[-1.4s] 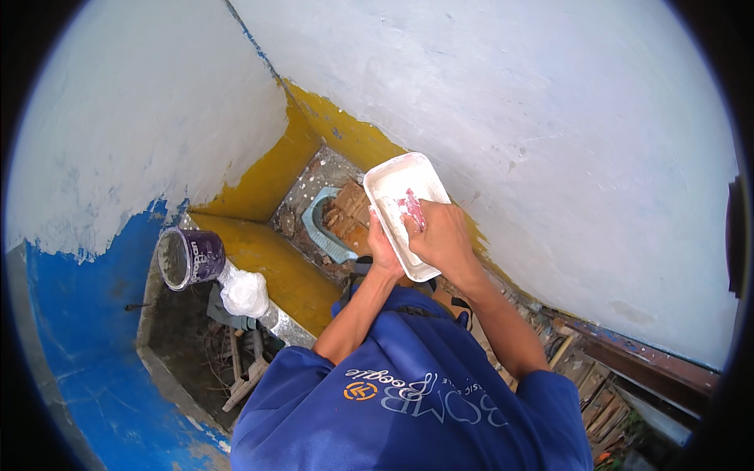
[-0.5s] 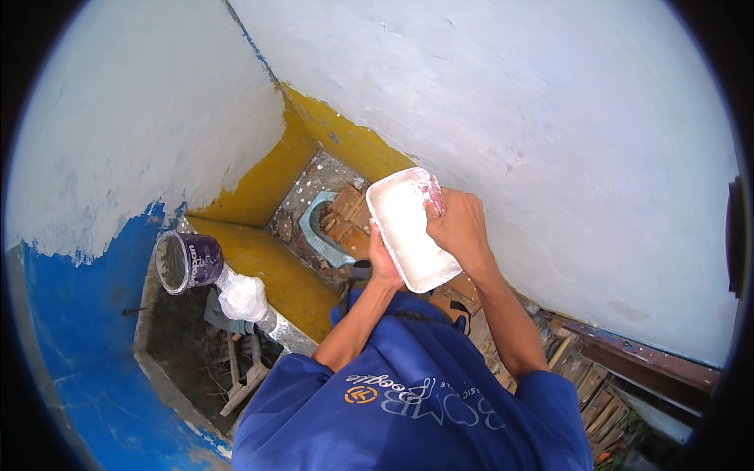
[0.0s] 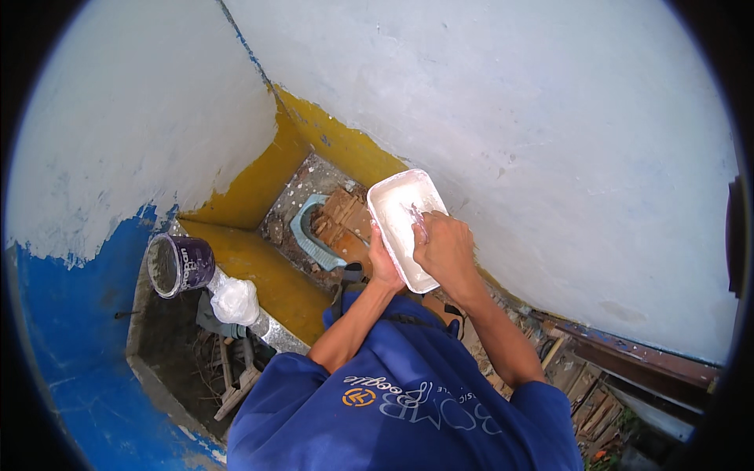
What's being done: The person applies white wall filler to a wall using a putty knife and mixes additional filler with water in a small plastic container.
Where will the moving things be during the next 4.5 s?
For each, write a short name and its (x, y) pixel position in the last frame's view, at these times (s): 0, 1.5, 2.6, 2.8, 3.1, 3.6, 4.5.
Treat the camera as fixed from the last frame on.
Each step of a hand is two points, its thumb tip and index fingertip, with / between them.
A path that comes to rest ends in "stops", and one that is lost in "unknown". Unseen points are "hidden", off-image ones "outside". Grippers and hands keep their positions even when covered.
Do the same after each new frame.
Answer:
white rectangular plastic tray: (413, 231) (404, 229) (400, 226) stops
red putty knife: (416, 221) (419, 219) (407, 218) (402, 217) stops
right hand: (418, 227)/(424, 227) (419, 228)/(427, 232) (407, 228)/(417, 232) (405, 225)/(413, 228) (404, 225)/(411, 228) (401, 229)/(412, 233) (395, 233)/(406, 236)

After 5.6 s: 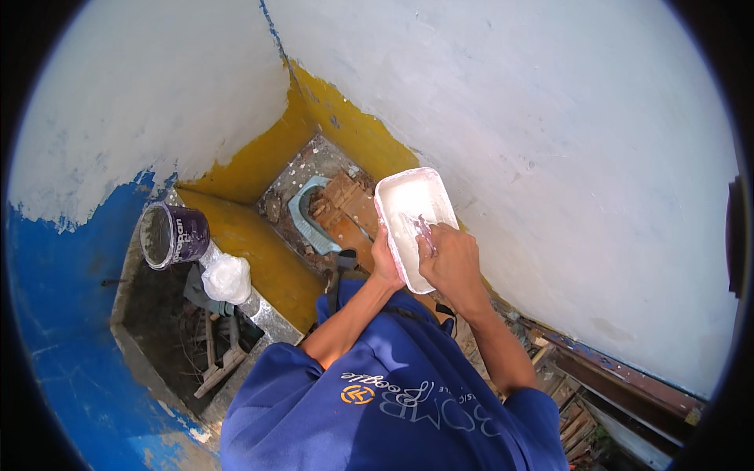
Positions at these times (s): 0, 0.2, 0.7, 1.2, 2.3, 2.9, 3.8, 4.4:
white rectangular plastic tray: (418, 230) (419, 229) (418, 228) (412, 230) (406, 220) (402, 219) (402, 219) (417, 215)
red putty knife: (422, 231) (447, 217) (424, 219) (438, 215) (429, 207) (426, 205) (421, 200) (440, 205)
left hand: (376, 219)/(413, 205) (381, 219)/(414, 203) (380, 220)/(412, 203) (375, 218)/(406, 201) (366, 210)/(404, 192) (362, 212)/(396, 194) (363, 211)/(394, 194) (380, 209)/(412, 198)
right hand: (427, 238)/(433, 238) (447, 224)/(452, 228) (424, 230)/(432, 233) (436, 225)/(442, 230) (427, 217)/(436, 222) (425, 216)/(432, 221) (418, 211)/(427, 215) (441, 213)/(450, 217)

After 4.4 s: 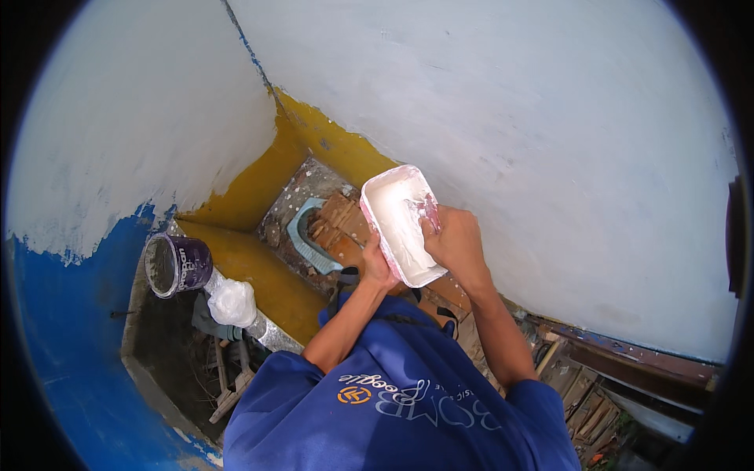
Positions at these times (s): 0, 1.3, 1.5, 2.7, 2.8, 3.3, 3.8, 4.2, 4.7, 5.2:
red putty knife: (425, 212) (383, 215) (397, 202) (403, 227) (412, 216) (393, 221) (384, 218) (400, 193) (402, 226) (431, 214)
left hand: (369, 223)/(400, 209) (361, 230)/(388, 212) (360, 230)/(388, 210) (359, 225)/(390, 208) (358, 225)/(389, 207) (356, 223)/(384, 205) (358, 224)/(385, 206) (360, 226)/(386, 208) (357, 223)/(384, 206) (360, 219)/(391, 202)
right hand: (427, 220)/(436, 223) (388, 224)/(397, 227) (394, 214)/(403, 218) (406, 235)/(416, 240) (409, 226)/(421, 231) (394, 233)/(401, 234) (389, 226)/(398, 228) (406, 205)/(416, 211) (402, 225)/(404, 226) (433, 212)/(434, 218)

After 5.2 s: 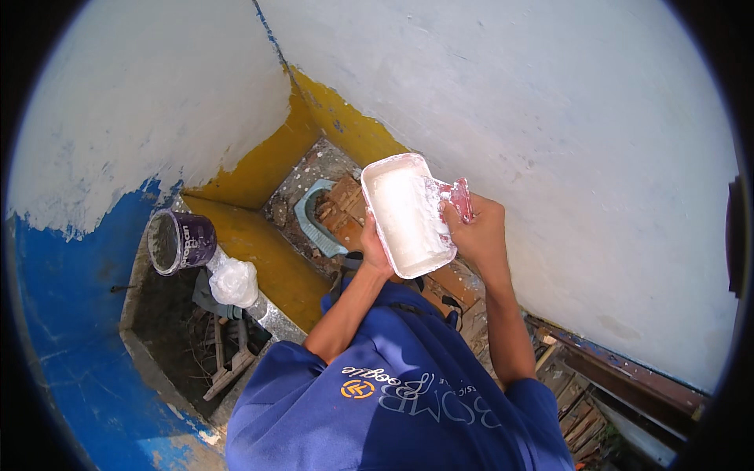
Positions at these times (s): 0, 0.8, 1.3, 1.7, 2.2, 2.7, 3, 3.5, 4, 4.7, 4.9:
white rectangular plastic tray: (408, 215) (401, 211) (429, 192) (423, 197) (415, 193) (414, 202) (413, 200) (410, 203) (410, 203) (407, 209) (430, 210)
red putty knife: (445, 207) (451, 227) (493, 228) hidden hidden hidden hidden hidden hidden (686, 151) (504, 224)
left hand: (370, 206)/(403, 191) (367, 197)/(404, 184) (405, 170)/(443, 172) (400, 176)/(437, 180) (390, 167)/(428, 176) (393, 180)/(427, 188) (386, 178)/(419, 182) (386, 178)/(421, 185) (388, 181)/(421, 185) (380, 181)/(418, 182) (397, 185)/(433, 186)
right hand: (447, 206)/(448, 212) (461, 232)/(453, 219) (498, 238)/(503, 223) unknown

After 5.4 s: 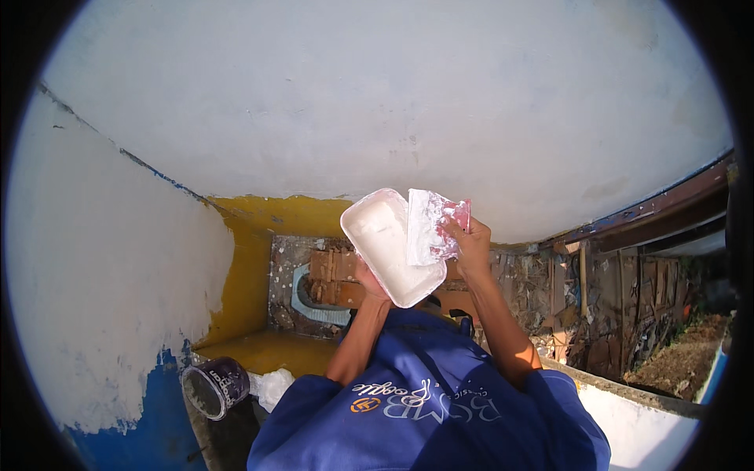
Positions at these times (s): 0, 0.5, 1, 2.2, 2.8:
white rectangular plastic tray: (392, 247) (409, 255) (400, 257) (396, 260) (397, 263)
red putty knife: (436, 227) (493, 181) (444, 255) (447, 254) (433, 220)
left hand: (357, 248)/(385, 223) (369, 257)/(396, 234) (360, 256)/(394, 232) (362, 262)/(388, 233) (364, 272)/(386, 240)
right hand: (444, 220)/(443, 214) (502, 187)/(503, 180) (469, 279)/(447, 270) (458, 252)/(454, 241) (445, 216)/(441, 211)

